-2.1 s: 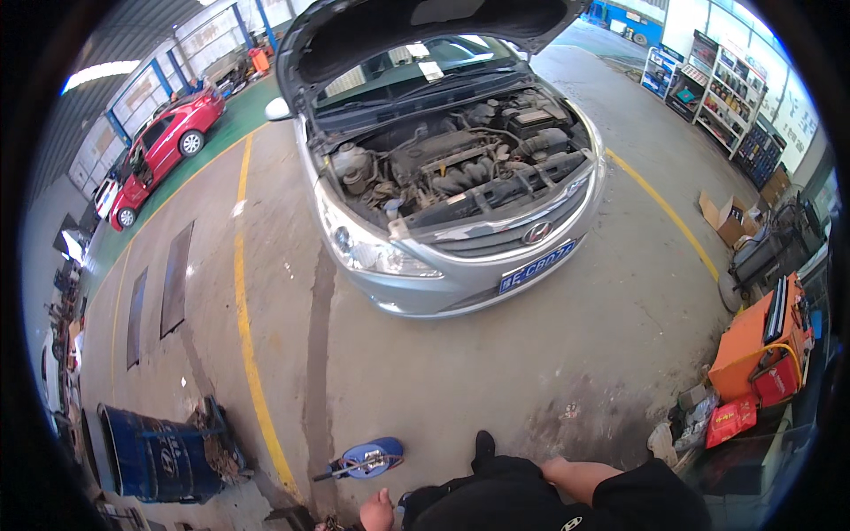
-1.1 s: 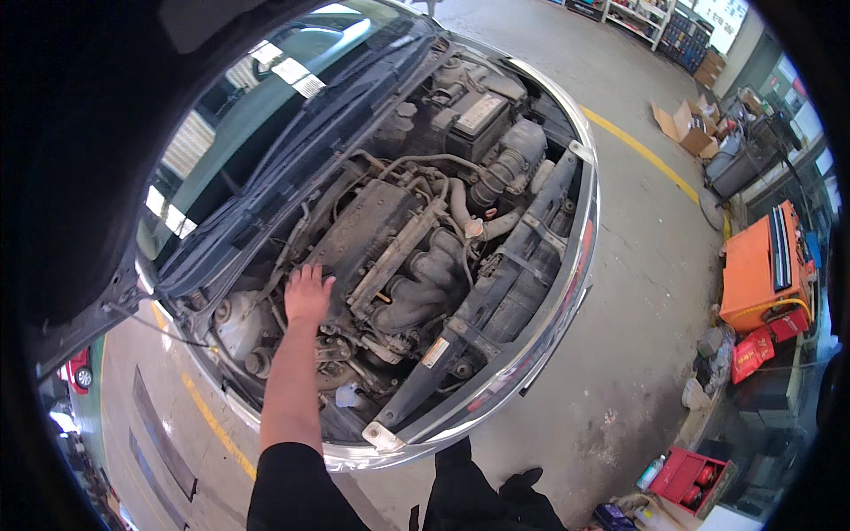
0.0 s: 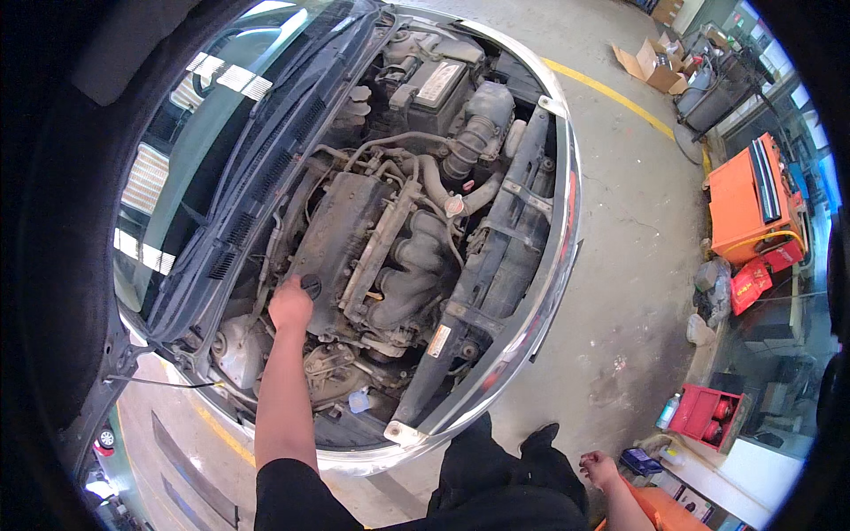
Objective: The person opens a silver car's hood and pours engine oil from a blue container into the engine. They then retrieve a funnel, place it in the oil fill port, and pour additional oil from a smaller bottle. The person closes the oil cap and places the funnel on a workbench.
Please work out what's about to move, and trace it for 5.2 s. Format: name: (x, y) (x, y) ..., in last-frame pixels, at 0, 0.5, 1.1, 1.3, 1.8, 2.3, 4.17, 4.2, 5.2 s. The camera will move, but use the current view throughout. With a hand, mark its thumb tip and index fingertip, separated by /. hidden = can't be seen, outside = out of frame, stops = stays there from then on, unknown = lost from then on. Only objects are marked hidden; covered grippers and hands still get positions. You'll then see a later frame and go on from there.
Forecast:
black engine oil filler cap: (309, 285) (309, 287) (343, 250) (359, 246) stops
dark blue engine oil jug: (640, 461) (640, 461) (640, 461) (640, 461) (640, 461) (640, 461) (628, 462) (625, 463) (514, 364)
left hand: (298, 289)/(290, 278) (295, 292)/(303, 273) (330, 251)/(333, 251) (341, 247)/(346, 243) (343, 263)/(339, 255) (576, 429)/(568, 426) (662, 472)/(653, 476) (661, 474)/(651, 479) (574, 419)/(534, 418)
right hand: (582, 459)/(581, 459) (568, 460)/(567, 457) (563, 464)/(564, 464) (564, 466)/(565, 466) (557, 474)/(559, 475) (592, 489)/(589, 487) (650, 487)/(633, 479) (648, 491)/(633, 482) (559, 386)/(533, 381)

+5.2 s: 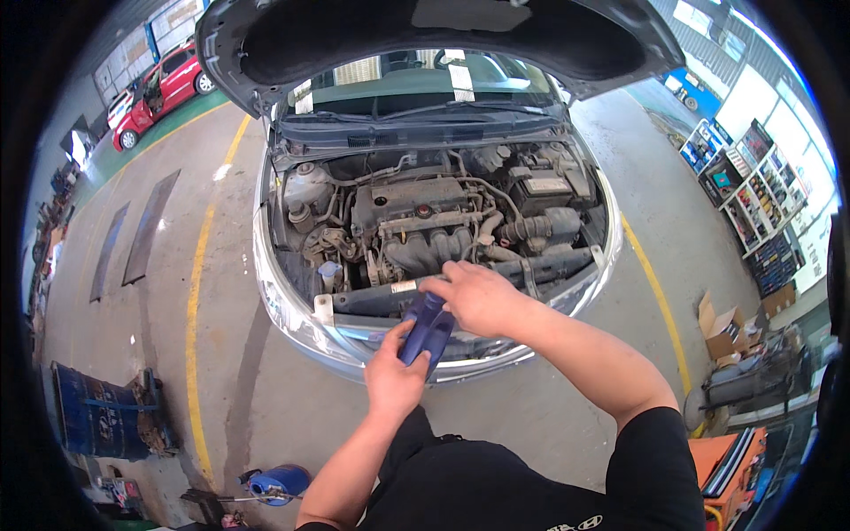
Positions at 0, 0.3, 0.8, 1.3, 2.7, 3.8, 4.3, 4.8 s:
dark blue engine oil jug: (426, 332) (421, 301) (426, 301) (435, 294) stops
left hand: (426, 355)/(408, 325) (434, 317)/(414, 285) (442, 308)/(418, 281) (463, 300)/(429, 270) (464, 301)/(428, 267) (456, 300)/(424, 265) stops
right hand: (441, 312)/(434, 287) (426, 265)/(423, 247) (437, 268)/(452, 258) (459, 262)/(462, 252) (461, 257)/(457, 249) (462, 256)/(465, 253) (463, 261)/(465, 255) (468, 265)/(468, 258)

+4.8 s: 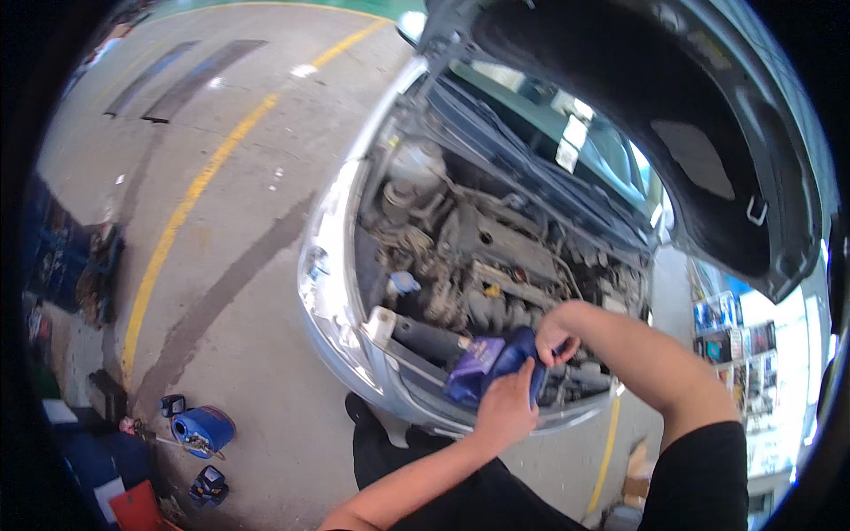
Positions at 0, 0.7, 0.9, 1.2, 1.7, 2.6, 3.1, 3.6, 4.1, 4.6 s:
dark blue engine oil jug: (494, 368) (403, 441) (348, 480) outside hidden hidden hidden hidden hidden hidden
left hand: (533, 402)/(527, 358) (456, 452)/(440, 412) (375, 486)/(354, 455) outside unknown
right hand: (549, 370)/(553, 365) (473, 398)/(473, 392) (385, 427)/(382, 423) (305, 523)/(298, 515) unknown

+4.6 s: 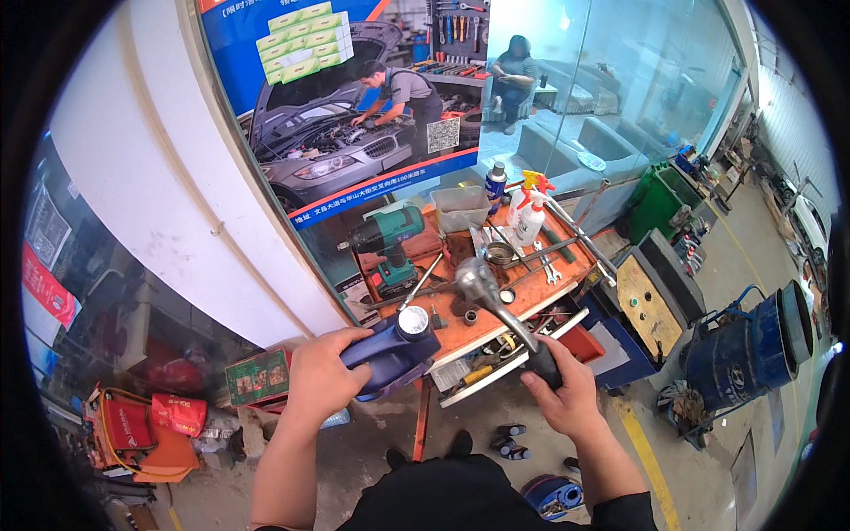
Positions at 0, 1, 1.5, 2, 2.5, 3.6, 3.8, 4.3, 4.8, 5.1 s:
dark blue engine oil jug: (390, 353) (389, 353) (388, 354) (398, 348) (386, 341) (393, 340) stops
ratchet wrench with black handle: (510, 321) (471, 267) stops
white foil jug seal: (413, 319) (412, 324) (418, 320) (424, 317) (382, 342) (414, 310) stops
left hand: (364, 369)/(365, 336) (361, 371)/(362, 339) (370, 368)/(371, 334) (374, 366)/(377, 334) (369, 355)/(370, 325) (373, 360)/(371, 328) (373, 358)/(374, 327) (381, 360)/(379, 329) stops
right hand: (518, 379)/(529, 338) (462, 303)/(462, 287) (426, 324)/(420, 311) (433, 306)/(440, 302) (398, 353)/(409, 345) (424, 324)/(427, 322) (425, 321)/(430, 317) (421, 317)/(427, 316) (421, 319)/(432, 317) (416, 323)/(428, 320)

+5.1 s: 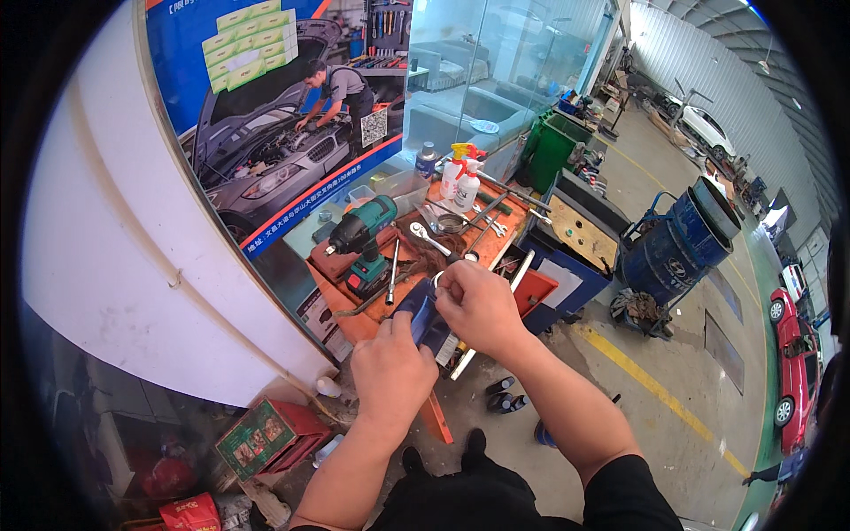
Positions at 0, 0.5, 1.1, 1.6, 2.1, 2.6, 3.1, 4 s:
dark blue engine oil jug: (424, 316) (425, 323) (431, 321) (415, 344) (544, 438) outside outside outside
left hand: (419, 349)/(405, 319) (417, 348)/(400, 321) (417, 343)/(402, 317) (404, 354)/(401, 336) (536, 444)/(538, 412) outside unknown
right hand: (441, 294)/(449, 288) (433, 295)/(445, 288) (472, 272)/(476, 270) (524, 404)/(522, 397) (539, 519)/(538, 513) outside outside outside

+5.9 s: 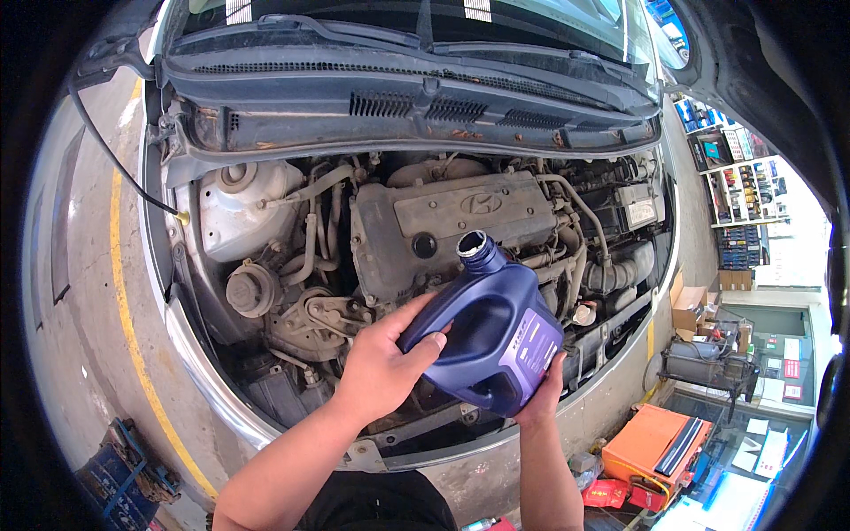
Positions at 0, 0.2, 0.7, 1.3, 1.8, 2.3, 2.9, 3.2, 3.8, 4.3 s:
dark blue engine oil jug: (486, 332) (487, 332) (489, 334) (490, 336) (494, 340) (495, 342) (497, 347) (499, 348) (501, 352) (504, 356)

